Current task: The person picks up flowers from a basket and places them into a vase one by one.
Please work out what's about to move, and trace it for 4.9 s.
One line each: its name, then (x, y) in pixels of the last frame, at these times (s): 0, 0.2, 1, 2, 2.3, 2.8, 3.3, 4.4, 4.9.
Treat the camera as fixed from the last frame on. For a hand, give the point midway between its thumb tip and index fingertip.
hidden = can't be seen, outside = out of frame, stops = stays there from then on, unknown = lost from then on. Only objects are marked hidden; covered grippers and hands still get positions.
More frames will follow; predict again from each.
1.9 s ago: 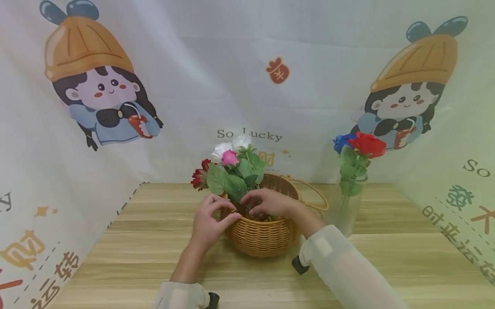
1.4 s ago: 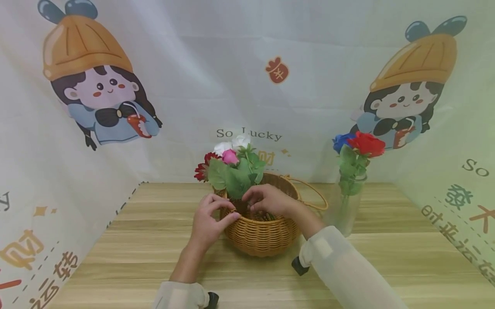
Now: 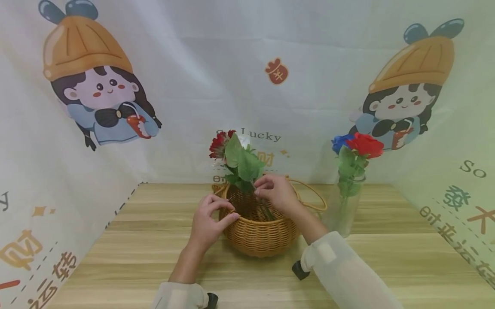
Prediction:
dark red flower with broad leaves: (241, 160) (249, 156) (252, 153) (244, 156) (253, 149) (264, 149) (288, 138) (360, 102) (379, 98)
right hand: (249, 186) (251, 181) (257, 177) (256, 176) (256, 174) (264, 173) (278, 164) (334, 130) (351, 125)

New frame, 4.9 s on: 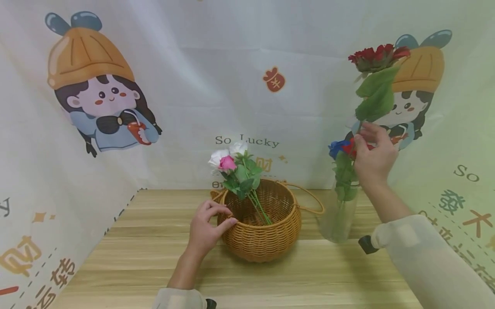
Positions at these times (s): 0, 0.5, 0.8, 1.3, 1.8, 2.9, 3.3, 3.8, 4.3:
dark red flower with broad leaves: (373, 104) (367, 120) (364, 129) (355, 140) (342, 162) stops
right hand: (347, 130) (343, 145) (341, 154) (340, 161) (339, 166) (300, 181) (288, 181) (269, 177) (257, 184)

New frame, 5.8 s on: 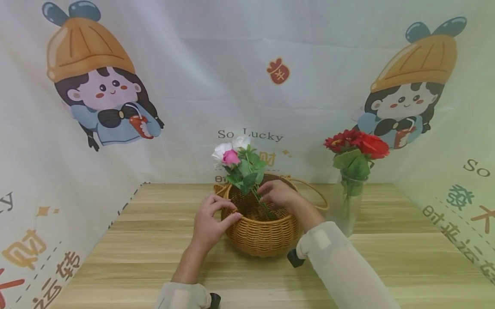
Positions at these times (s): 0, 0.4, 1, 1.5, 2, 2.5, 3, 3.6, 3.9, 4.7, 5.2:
white rose: (250, 160) (249, 160) (245, 162) (246, 162) (253, 157) (261, 150) (268, 141) (302, 126) (321, 119) (376, 105) (405, 95)
right hand: (253, 193) (253, 187) (253, 188) (252, 189) (254, 185) (256, 178) (259, 173) (282, 161) (294, 153) (333, 140) (354, 134)

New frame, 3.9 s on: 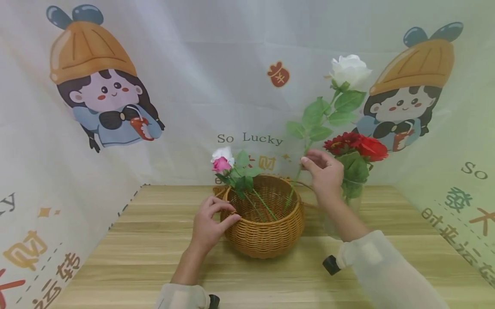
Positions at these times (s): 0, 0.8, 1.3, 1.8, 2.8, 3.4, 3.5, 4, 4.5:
white rose: (320, 122) (374, 108) (402, 98) (417, 97) (410, 128) (402, 133) (400, 134) (398, 136) (387, 141)
right hand: (294, 155) (332, 142) (353, 136) (365, 132) (356, 156) (358, 160) (358, 162) (355, 164) (350, 170)

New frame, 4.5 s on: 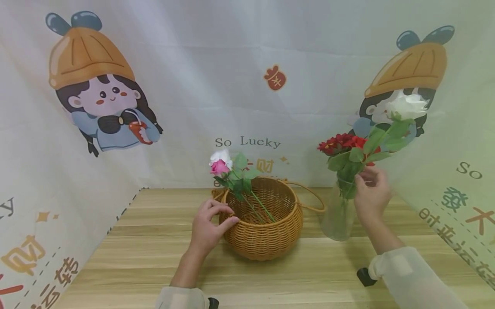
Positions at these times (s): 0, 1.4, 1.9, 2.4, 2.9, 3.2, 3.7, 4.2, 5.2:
white rose: (383, 142) (385, 155) stops
right hand: (347, 171) (340, 184) (319, 188) (295, 186) (266, 184) (254, 185) (249, 191) (248, 198) (254, 191)

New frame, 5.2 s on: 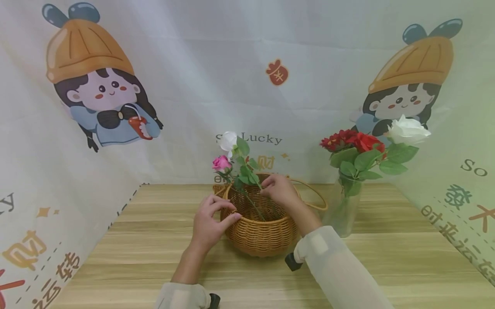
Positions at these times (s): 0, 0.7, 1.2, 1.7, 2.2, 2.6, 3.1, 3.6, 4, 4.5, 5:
white rose with a drooping petal: (244, 167) (247, 163) (247, 159) (255, 154) (263, 154) (271, 146) (290, 138) (318, 125) (335, 116) (370, 102) (392, 92)
right hand: (255, 188) (255, 186) (256, 181) (257, 179) (259, 178) (262, 172) (276, 164) (294, 152) (308, 147) (335, 136) (355, 127)

